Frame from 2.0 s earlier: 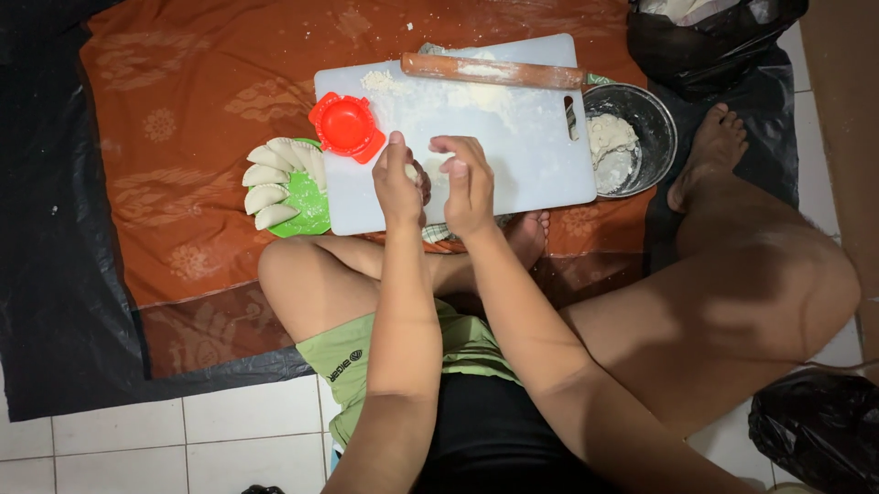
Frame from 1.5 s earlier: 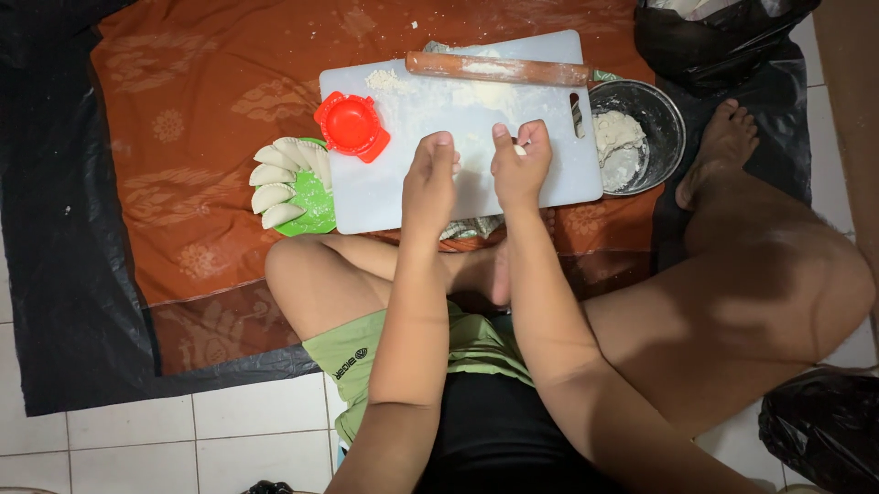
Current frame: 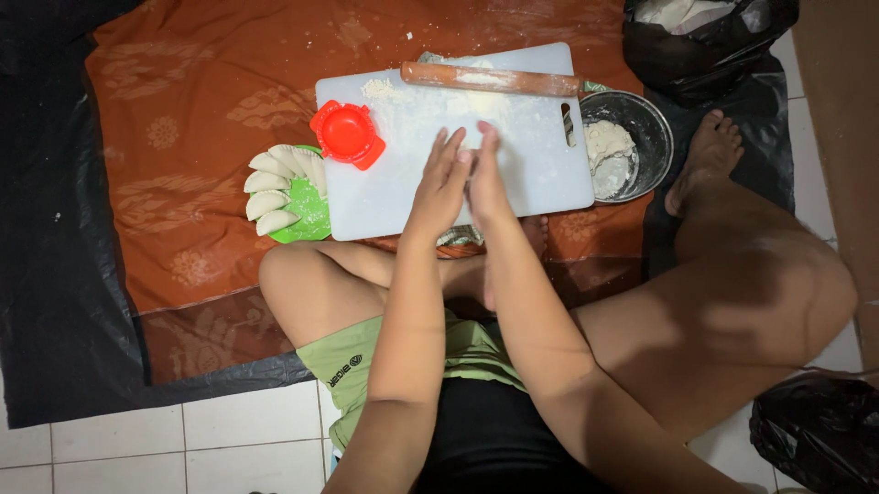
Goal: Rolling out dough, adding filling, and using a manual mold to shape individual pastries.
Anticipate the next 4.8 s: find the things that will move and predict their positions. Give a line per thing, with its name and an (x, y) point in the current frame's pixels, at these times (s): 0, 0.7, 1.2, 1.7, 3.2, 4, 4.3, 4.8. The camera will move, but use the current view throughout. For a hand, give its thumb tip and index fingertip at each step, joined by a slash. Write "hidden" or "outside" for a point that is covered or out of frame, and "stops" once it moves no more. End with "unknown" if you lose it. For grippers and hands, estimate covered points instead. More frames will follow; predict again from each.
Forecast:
small white dough ball: hidden (477, 162) (424, 158) (446, 172) (481, 176) (505, 163) (514, 158) (404, 162)
left hand: (463, 151)/(463, 131) (421, 127)/(445, 127) (436, 148)/(437, 139) (424, 137)/(433, 145) (444, 141)/(459, 132) (433, 128)/(431, 126) (450, 135)/(461, 133) (409, 135)/(417, 151)
right hand: (496, 128)/(476, 119) (497, 138)/(469, 145) (494, 127)/(472, 108) (466, 160)/(435, 157) (506, 130)/(486, 157) (482, 157)/(457, 143) (492, 137)/(500, 157) (508, 133)/(449, 132)

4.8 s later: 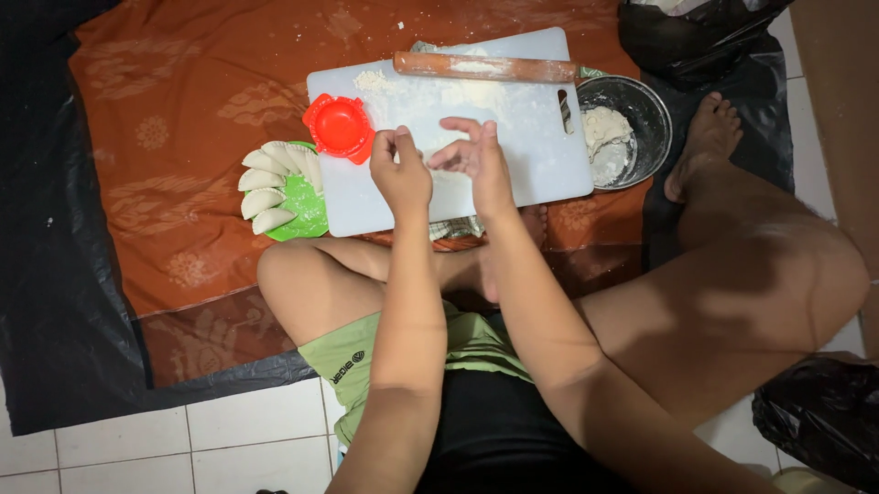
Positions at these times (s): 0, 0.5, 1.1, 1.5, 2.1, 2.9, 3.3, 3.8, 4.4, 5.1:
small white dough ball: (397, 156) (470, 164) (397, 155) (425, 154) (468, 152) (494, 158) (476, 163) (411, 171) (480, 176) (479, 171)
left hand: (401, 129)/(409, 144) (447, 124)/(436, 129) (405, 138)/(405, 134) (406, 128)/(426, 149) (452, 139)/(445, 129) (450, 134)/(450, 128) (453, 136)/(455, 130) (387, 136)/(415, 166) (441, 134)/(438, 139) (404, 139)/(429, 169)
right hand: (500, 123)/(441, 124) (494, 136)/(462, 150) (484, 122)/(434, 117) (477, 141)/(429, 126) (506, 119)/(470, 118) (529, 128)/(482, 142) (497, 127)/(474, 132) (448, 145)/(419, 126) (503, 128)/(477, 140) (491, 134)/(441, 123)

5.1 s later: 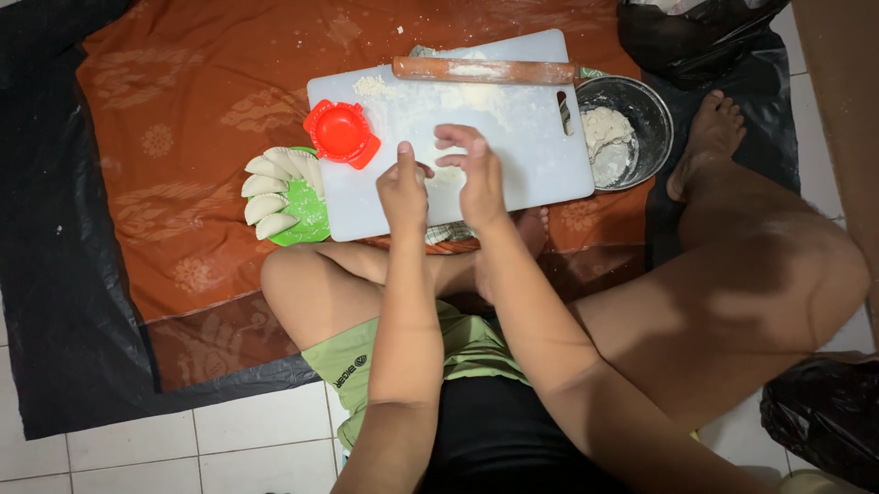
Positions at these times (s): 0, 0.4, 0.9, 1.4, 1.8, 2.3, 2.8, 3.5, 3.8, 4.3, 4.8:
small white dough ball: (478, 175) (477, 172) (421, 162) (458, 157) (489, 152) (415, 166) (410, 165) (403, 163) (431, 169) (501, 154) (404, 165)
left hand: (403, 146)/(428, 175) (438, 144)/(451, 157) (429, 150)/(433, 148) (411, 134)/(412, 139) (427, 132)/(439, 131) (366, 142)/(406, 142) (410, 129)/(416, 137) (405, 137)/(421, 147) (398, 135)/(435, 155) (423, 137)/(440, 127) (416, 133)/(433, 158)
right hand: (487, 139)/(438, 129) (486, 141)/(475, 162) (485, 122)/(459, 121) (436, 160)/(423, 166) (459, 138)/(485, 144) (484, 123)/(448, 111) (457, 154)/(438, 161) (492, 123)/(440, 120) (474, 148)/(440, 128) (479, 127)/(487, 167) (490, 128)/(454, 124)

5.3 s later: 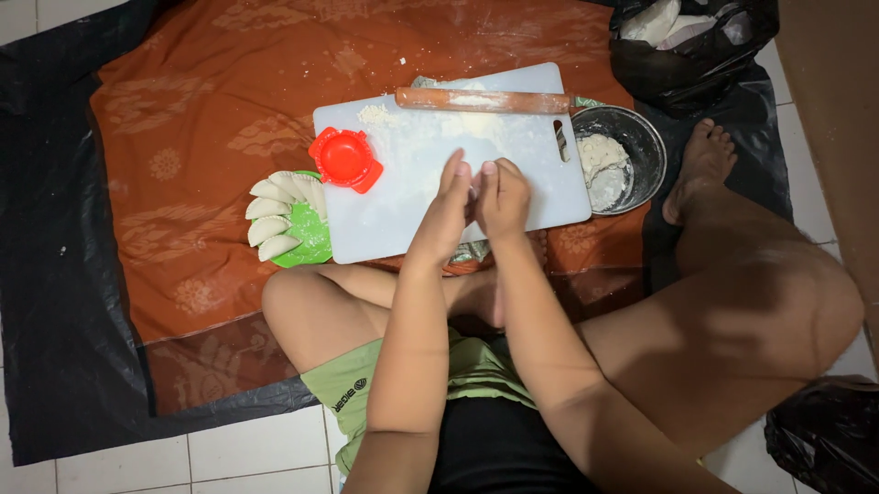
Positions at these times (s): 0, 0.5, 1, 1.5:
small white dough ball: (423, 185) (436, 185) (449, 185) (493, 184)
left hand: (464, 158)/(463, 148) (462, 160)/(454, 152) (420, 147)/(437, 157) (439, 171)/(451, 163)
right hand: (490, 162)/(474, 189) (499, 144)/(475, 152) (469, 179)/(435, 161) (472, 167)/(493, 175)

